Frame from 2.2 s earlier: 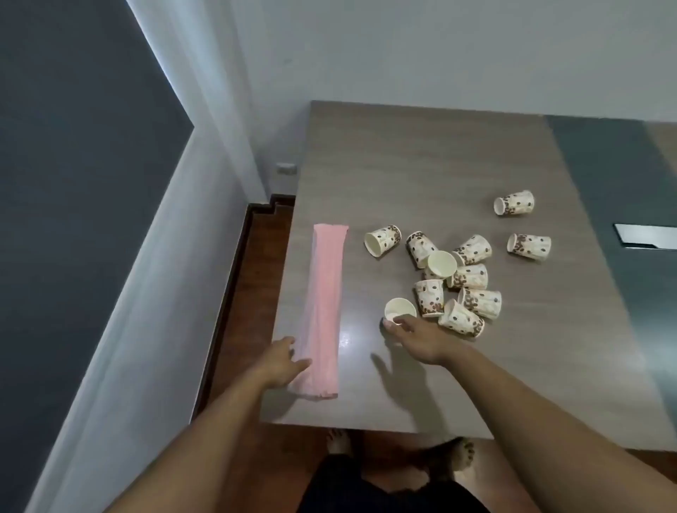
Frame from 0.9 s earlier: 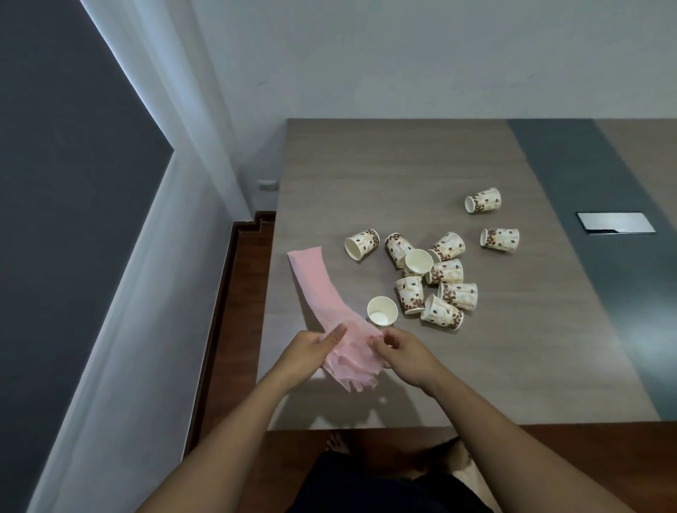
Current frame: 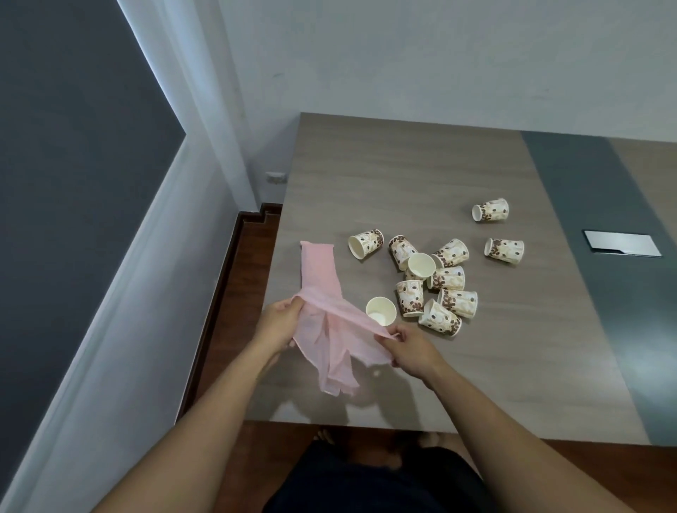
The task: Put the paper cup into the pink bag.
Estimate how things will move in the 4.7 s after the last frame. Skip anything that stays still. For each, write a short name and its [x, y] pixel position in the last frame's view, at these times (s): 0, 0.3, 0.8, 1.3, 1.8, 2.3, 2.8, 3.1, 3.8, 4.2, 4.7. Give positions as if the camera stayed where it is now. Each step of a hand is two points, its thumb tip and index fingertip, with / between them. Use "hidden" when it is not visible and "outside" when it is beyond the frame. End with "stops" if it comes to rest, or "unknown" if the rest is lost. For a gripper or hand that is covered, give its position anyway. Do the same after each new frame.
pink plastic bag: [333, 323] [332, 354] [334, 332] [368, 316] [366, 302] [355, 292] [367, 314] [361, 316] [369, 313] [379, 315] [377, 323]
patterned paper cup: [381, 312] [381, 312] [381, 313] [405, 271] [391, 283] [374, 306] [374, 295] [372, 296] [378, 293] hidden hidden
patterned paper cup: [440, 319] [440, 319] [440, 319] [440, 319] [440, 319] [440, 319] [431, 317] [427, 321] [410, 330] [369, 319] [369, 315]
left hand: [304, 297]/[309, 316] [324, 318]/[292, 333] [325, 315]/[318, 328] [331, 274]/[329, 306] [360, 252]/[367, 269] [350, 245]/[356, 249] [362, 274]/[364, 277] [338, 295]/[333, 277] [360, 281]/[368, 277] [372, 263]/[384, 264] [366, 277]/[368, 267]
right hand: [378, 336]/[382, 344] [386, 337]/[395, 339] [375, 332]/[372, 300] [419, 254]/[416, 263] [382, 297]/[401, 274] [378, 306]/[384, 287] [434, 317]/[435, 301] [437, 333]/[437, 309] [419, 316]/[426, 315] [385, 309]/[382, 309] [426, 299]/[424, 292]

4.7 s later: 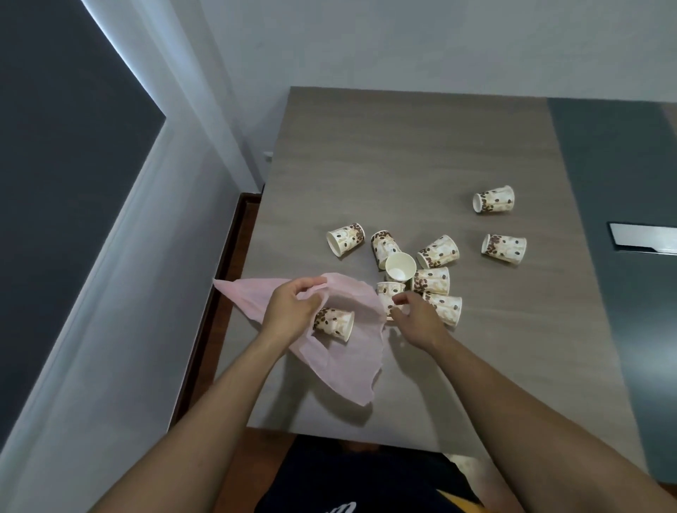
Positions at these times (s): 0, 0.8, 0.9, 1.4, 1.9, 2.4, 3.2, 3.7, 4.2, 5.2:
pink plastic bag: [330, 341] [327, 343] [330, 342] [329, 336] [334, 332] [350, 333] [356, 336] [347, 333] [356, 346] [346, 334]
patterned paper cup: [390, 298] [389, 330] [393, 324] [359, 326] [352, 319] [363, 316] [366, 314] hidden hidden hidden
patterned paper cup: [444, 309] [444, 309] [444, 309] [444, 309] [444, 309] [440, 307] [433, 307] [369, 319] [377, 324] [377, 320]
patterned paper cup: [432, 281] [432, 281] [432, 281] [432, 281] [432, 281] [432, 281] [432, 281] [432, 281] [427, 297] [424, 310]
left hand: [318, 290]/[323, 277] [314, 300]/[318, 286] [315, 297]/[318, 282] [325, 288]/[327, 268] [339, 286]/[342, 266] [349, 287]/[353, 268] [346, 286]/[350, 269] [354, 291]/[358, 271] [348, 295]/[353, 275] [344, 284]/[348, 265]
right hand: [395, 309]/[396, 301] [393, 322]/[398, 319] [397, 313]/[399, 318] [364, 317]/[375, 332] [366, 311]/[362, 314] [448, 319]/[444, 318] [447, 310]/[451, 308] [372, 342]/[369, 341] [421, 304]/[417, 310] [453, 288]/[443, 310]

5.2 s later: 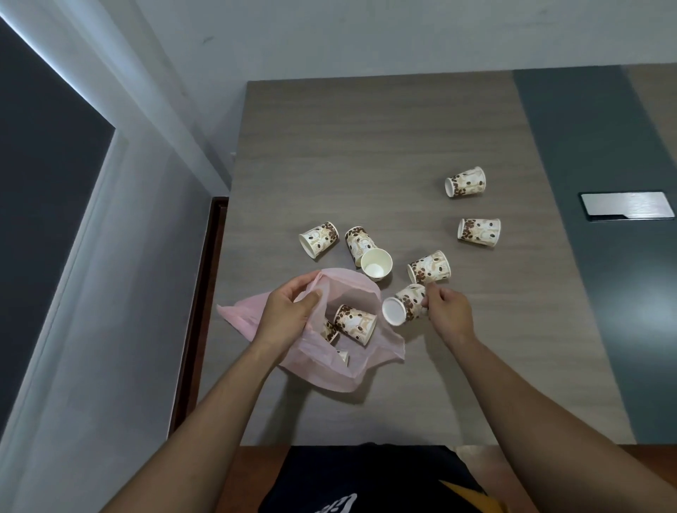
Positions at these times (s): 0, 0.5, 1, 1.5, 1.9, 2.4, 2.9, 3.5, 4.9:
pink plastic bag: [323, 344] [308, 345] [277, 322] [253, 309] [300, 338] [340, 340] [358, 341] [366, 344] [381, 317]
patterned paper cup: [405, 305] [329, 329] hidden hidden hidden hidden hidden hidden hidden
patterned paper cup: [429, 269] [429, 269] [429, 269] [429, 269] [429, 269] [429, 269] [429, 269] [429, 269] [430, 253]
left hand: [316, 292]/[319, 272] [309, 288]/[312, 266] [220, 278]/[225, 251] [158, 254]/[156, 232] [216, 290]/[222, 295] [258, 288]/[290, 291] [276, 308]/[313, 310] [322, 300]/[330, 278] [328, 280]/[343, 254]
right hand: [430, 281]/[422, 305] [338, 324]/[339, 331] [340, 294]/[346, 302] [339, 275]/[341, 295] [370, 315]/[392, 341] [412, 306]/[426, 329] [382, 278]/[377, 269] [404, 261]/[392, 276] [443, 246]/[433, 254]

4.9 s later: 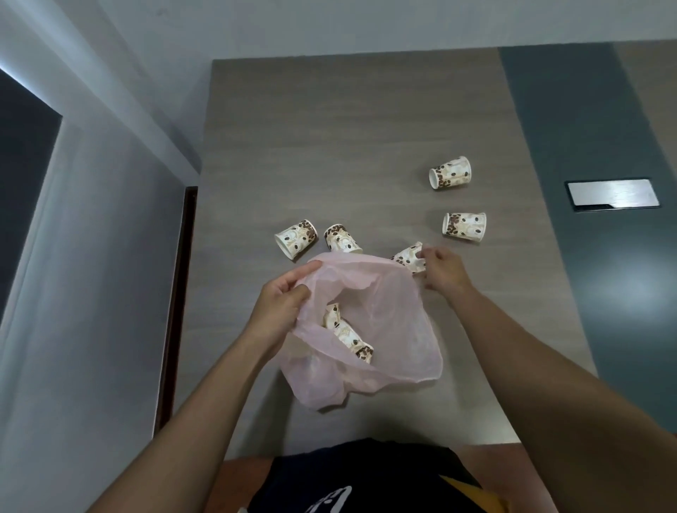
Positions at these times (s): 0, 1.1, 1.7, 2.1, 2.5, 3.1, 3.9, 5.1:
pink plastic bag: [362, 333] [343, 363] [340, 362] [341, 340] [368, 305] [385, 287] [363, 316] [347, 342]
patterned paper cup: [411, 259] [355, 323] [336, 309] [349, 303] hidden hidden hidden hidden
patterned paper cup: [451, 173] [451, 173] [451, 173] [451, 173] [451, 173] [445, 177] [382, 272] [364, 310]
left hand: [303, 295]/[319, 266] [309, 291]/[317, 261] [318, 302]/[331, 274] [345, 265]/[362, 237] [364, 229]/[377, 208] [381, 235]/[394, 220] [336, 263]/[339, 232] [276, 300]/[278, 274]
right hand: [425, 250]/[414, 258] [368, 286]/[378, 316] [364, 305]/[353, 320] [372, 292]/[360, 305] [449, 212]/[440, 219] [449, 163]/[447, 170] [402, 238]/[400, 261] [388, 344]/[386, 289]

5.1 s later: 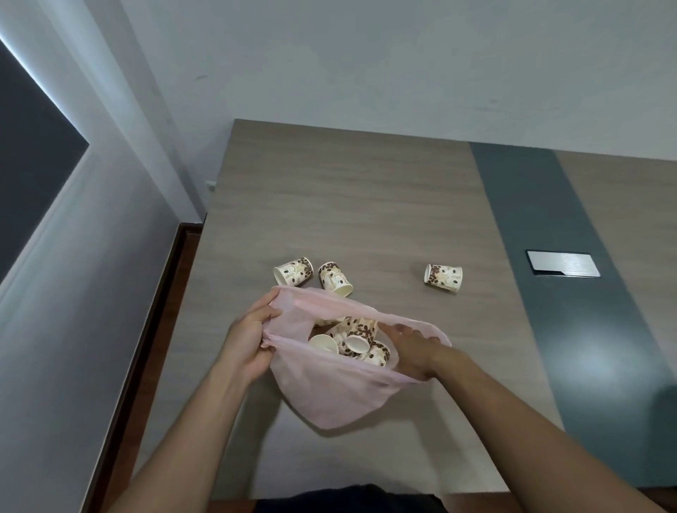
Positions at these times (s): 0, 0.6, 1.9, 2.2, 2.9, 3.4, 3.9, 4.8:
pink plastic bag: [341, 365] [369, 351] [371, 356] [362, 357] [348, 348] [355, 348] [352, 358] [294, 344]
patterned paper cup: [443, 277] [443, 275] [347, 364] [343, 363] hidden hidden hidden hidden
patterned paper cup: [335, 279] [335, 279] [335, 279] [335, 279] [336, 277] [350, 274] [342, 348] hidden
left hand: [281, 316]/[284, 294] [334, 303]/[343, 287] [339, 327]/[341, 291] [320, 326]/[323, 293] [306, 309]/[311, 288] [309, 315]/[312, 293] [311, 319]/[307, 289] [246, 311]/[254, 292]
right hand: [379, 371]/[379, 321] [447, 279]/[447, 282] [360, 340]/[368, 363] [357, 338]/[366, 357] [347, 287]/[340, 283] [373, 268]/[362, 272] [363, 311]/[359, 328] [299, 268]/[294, 279]

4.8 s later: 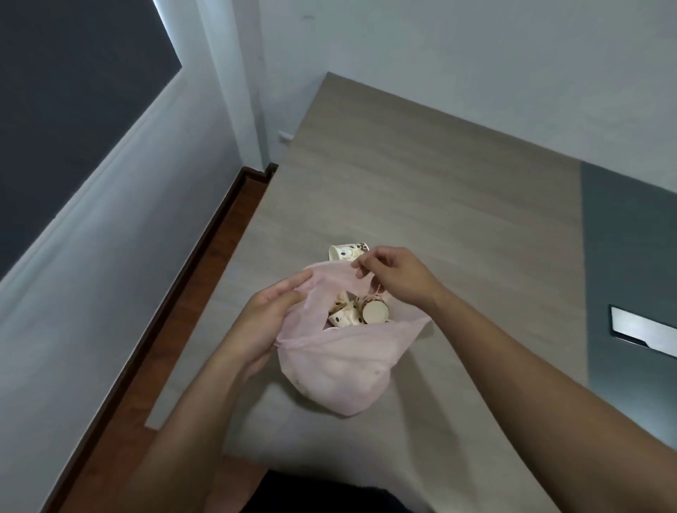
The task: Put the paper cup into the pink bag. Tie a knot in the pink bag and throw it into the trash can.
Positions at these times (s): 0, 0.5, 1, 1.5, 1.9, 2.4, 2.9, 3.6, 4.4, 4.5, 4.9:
pink plastic bag: [344, 344] [327, 332] [320, 335] [334, 344] [341, 359] [352, 337] [371, 314] [365, 308] [368, 306] [376, 312] [397, 354]
patterned paper cup: [347, 253] [346, 256] [349, 260] [335, 282] [322, 346] hidden hidden hidden hidden hidden hidden
left hand: [304, 294]/[316, 275] [277, 294]/[288, 278] [271, 303]/[283, 288] [282, 317]/[290, 285] [300, 339]/[325, 300] [294, 299]/[317, 252] [261, 253]/[298, 265] [295, 243]/[293, 230] [285, 183]/[282, 218] [324, 191]/[302, 219] [466, 355]/[439, 250]
right hand: [366, 261]/[357, 271] [330, 265]/[332, 257] [337, 264]/[354, 250] [355, 277]/[354, 300] [332, 337]/[329, 346] [401, 326]/[425, 322] [458, 295]/[468, 317] [459, 348]/[475, 333] [506, 291]/[474, 282] [521, 282]/[481, 260] [489, 226]/[495, 265]

